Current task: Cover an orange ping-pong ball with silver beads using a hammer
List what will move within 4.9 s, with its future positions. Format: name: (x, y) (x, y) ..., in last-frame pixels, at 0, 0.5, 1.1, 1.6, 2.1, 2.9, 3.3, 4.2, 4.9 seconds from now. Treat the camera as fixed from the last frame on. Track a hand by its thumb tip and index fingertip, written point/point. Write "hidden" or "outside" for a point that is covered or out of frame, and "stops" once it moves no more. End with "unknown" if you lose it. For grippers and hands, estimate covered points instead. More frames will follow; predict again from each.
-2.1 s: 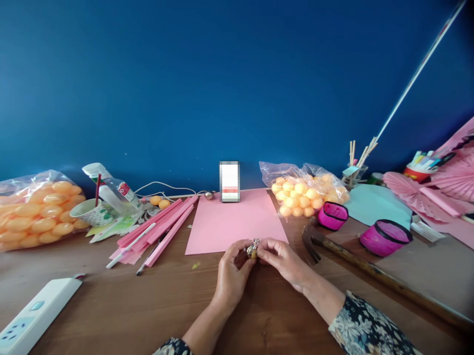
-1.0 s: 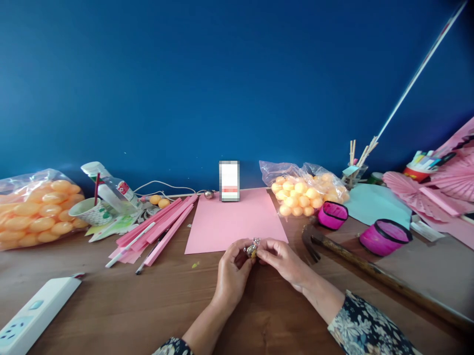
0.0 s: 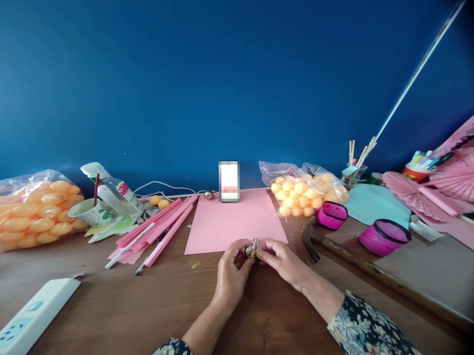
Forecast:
orange ping-pong ball with silver studs: (250, 251) (250, 252) (251, 252) (250, 252) (248, 249) (250, 251) (249, 252) (240, 247) (245, 245)
left hand: (255, 258)/(252, 243) (252, 259)/(252, 244) (252, 259)/(253, 245) (252, 261)/(252, 245) (249, 249)/(247, 242) (244, 246)/(247, 240) (245, 248)/(247, 241) (234, 242)/(237, 234) (246, 251)/(242, 233)
right hand: (256, 252)/(257, 256) (257, 251)/(256, 255) (255, 252)/(257, 256) (255, 252)/(257, 256) (255, 255)/(257, 251) (253, 257)/(254, 246) (254, 257)/(253, 245) (271, 245)/(264, 240) (267, 241)/(266, 245)

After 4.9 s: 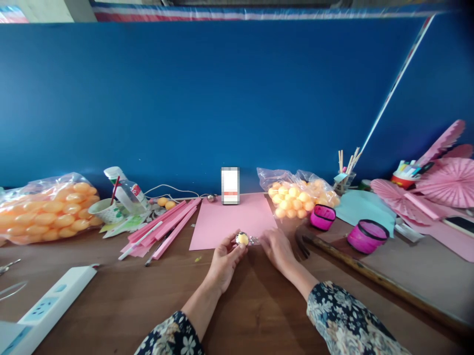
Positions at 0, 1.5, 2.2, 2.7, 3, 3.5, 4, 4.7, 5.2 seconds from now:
left hand: (243, 243)/(240, 230) (247, 247)/(242, 235) (251, 249)/(244, 237) stops
right hand: (262, 238)/(262, 242) (257, 240)/(255, 241) (253, 242)/(252, 246) stops

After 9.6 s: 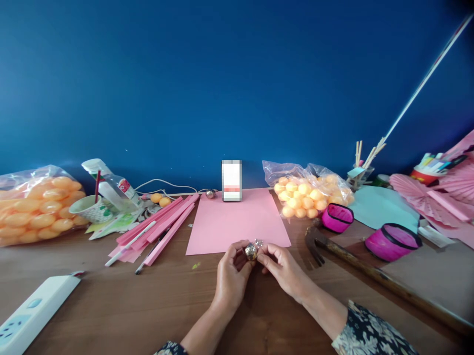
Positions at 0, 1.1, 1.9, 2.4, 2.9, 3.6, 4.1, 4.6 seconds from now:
left hand: (255, 262)/(249, 244) (252, 264)/(249, 245) (255, 263)/(251, 243) (255, 263)/(251, 244) (257, 261)/(250, 242) (258, 260)/(248, 238) (247, 251)/(248, 238) (253, 255)/(252, 241)
right hand: (259, 254)/(257, 261) (256, 255)/(257, 261) (256, 253)/(257, 259) (256, 254)/(258, 260) (258, 253)/(262, 258) (262, 256)/(258, 247) stops

